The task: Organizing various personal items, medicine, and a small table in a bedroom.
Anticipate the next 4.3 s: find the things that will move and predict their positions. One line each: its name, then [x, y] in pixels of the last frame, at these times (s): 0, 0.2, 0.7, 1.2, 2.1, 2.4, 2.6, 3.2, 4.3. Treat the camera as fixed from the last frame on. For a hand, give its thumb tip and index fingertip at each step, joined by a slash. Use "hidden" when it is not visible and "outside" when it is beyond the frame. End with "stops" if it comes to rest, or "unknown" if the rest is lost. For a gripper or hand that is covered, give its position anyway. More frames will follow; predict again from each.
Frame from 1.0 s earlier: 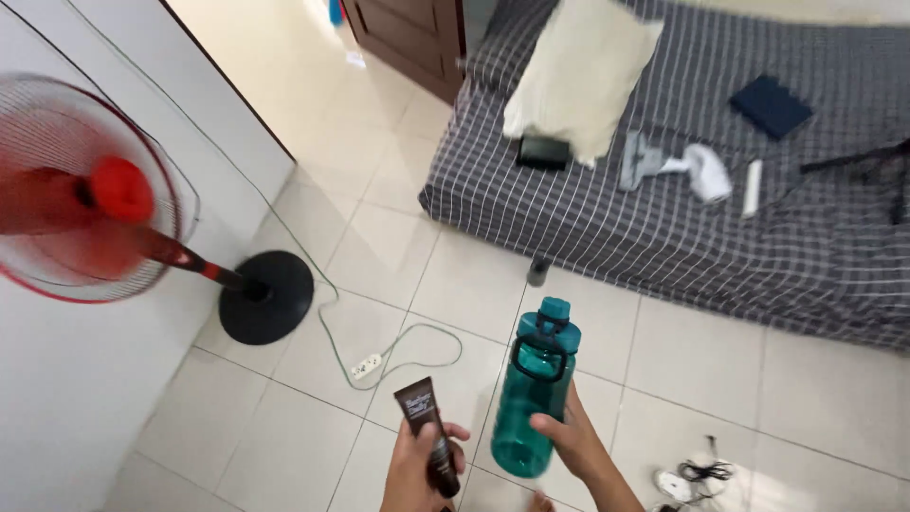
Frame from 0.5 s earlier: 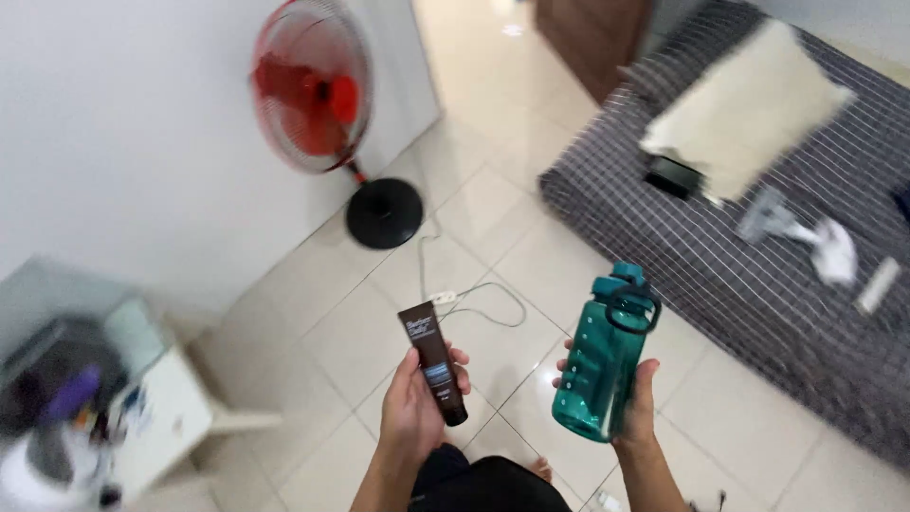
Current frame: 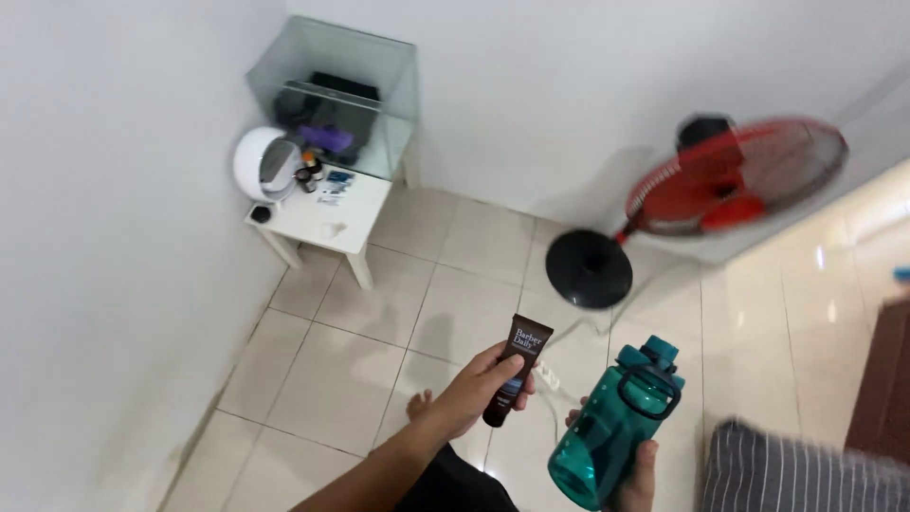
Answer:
teal water bottle: [616, 424] [561, 311] [495, 162] [412, 107] [281, 168] [288, 174] [291, 175] stops
dark brown cosmetic tube: [518, 368] [462, 256] [421, 134] [377, 98] [286, 186] [289, 195] [292, 193] [291, 192] [341, 156]
left hand: [521, 359]/[535, 362] [469, 256]/[479, 261] [419, 150]/[424, 154] [403, 110]/[368, 120] [299, 188]/[273, 189] [302, 197]/[282, 196] [303, 194]/[287, 193] [304, 191]/[284, 193] [310, 199]/[310, 201]
right hand: [656, 442]/[599, 398] [587, 310]/[557, 296] [509, 151]/[491, 149] [426, 107]/[405, 99] [291, 173]/[284, 157] [298, 180]/[289, 160] [299, 180]/[290, 161] [295, 183]/[291, 164] [339, 163]/[343, 160]

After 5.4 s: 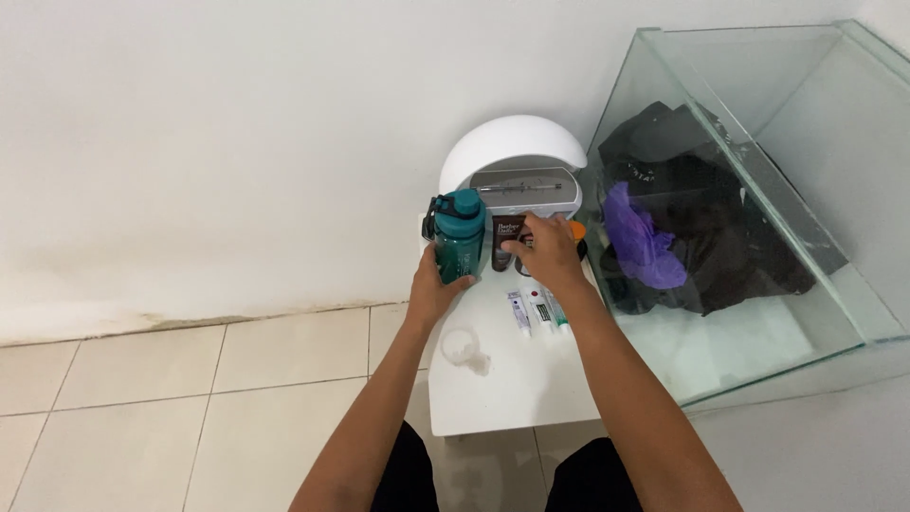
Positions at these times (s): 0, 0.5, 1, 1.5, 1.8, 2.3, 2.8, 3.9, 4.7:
teal water bottle: [458, 236] [459, 235] [460, 240] [471, 217] [471, 217] [471, 217] hidden hidden hidden
dark brown cosmetic tube: [505, 240] [501, 244] [504, 247] [519, 228] [519, 228] [519, 228] hidden hidden hidden
left hand: [478, 277]/[437, 240] [478, 275]/[440, 238] [482, 289]/[443, 243] [404, 376]/[410, 388] [265, 417]/[285, 479] unknown
right hand: [505, 244]/[515, 228] [501, 249]/[511, 234] [507, 254]/[517, 218] [586, 391]/[582, 375] [774, 476]/[737, 481] [725, 316]/[713, 324] unknown

